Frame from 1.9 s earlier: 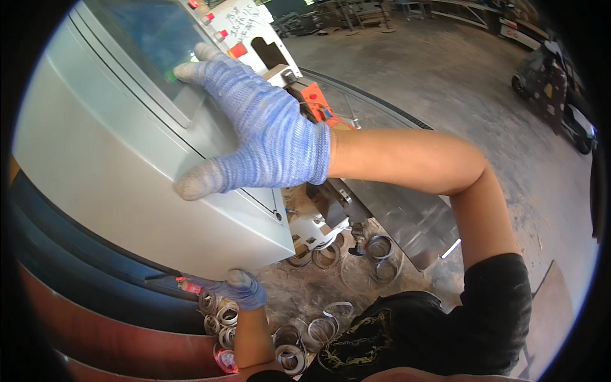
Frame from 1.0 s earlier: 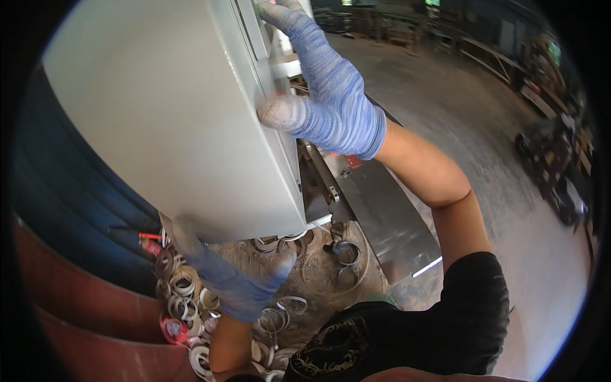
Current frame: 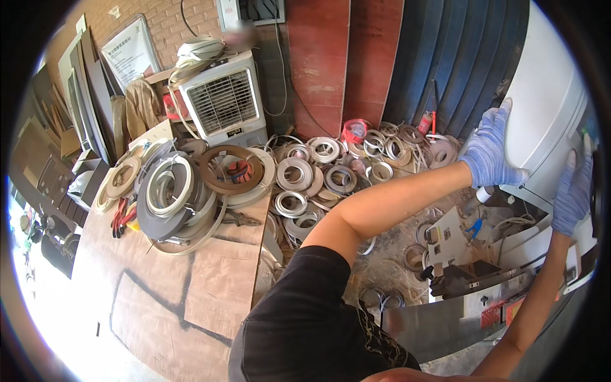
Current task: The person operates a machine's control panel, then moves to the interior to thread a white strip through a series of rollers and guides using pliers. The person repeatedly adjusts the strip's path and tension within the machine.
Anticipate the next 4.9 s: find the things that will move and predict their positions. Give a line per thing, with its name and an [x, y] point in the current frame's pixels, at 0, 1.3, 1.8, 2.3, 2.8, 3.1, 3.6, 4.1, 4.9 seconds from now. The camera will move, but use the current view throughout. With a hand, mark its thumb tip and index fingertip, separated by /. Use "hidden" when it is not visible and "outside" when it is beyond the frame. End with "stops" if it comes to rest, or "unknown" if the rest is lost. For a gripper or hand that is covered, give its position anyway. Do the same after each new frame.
left hand: [522, 178]/[497, 101] [502, 152]/[494, 93] [502, 146]/[492, 89] [502, 144]/[494, 92] [495, 134]/[489, 87] [498, 136]/[492, 89] [498, 136]/[493, 90] [497, 137]/[491, 89] [500, 144]/[492, 92]
right hand: [573, 153]/[583, 133] [573, 151]/[578, 127] [561, 144]/[574, 119] stops

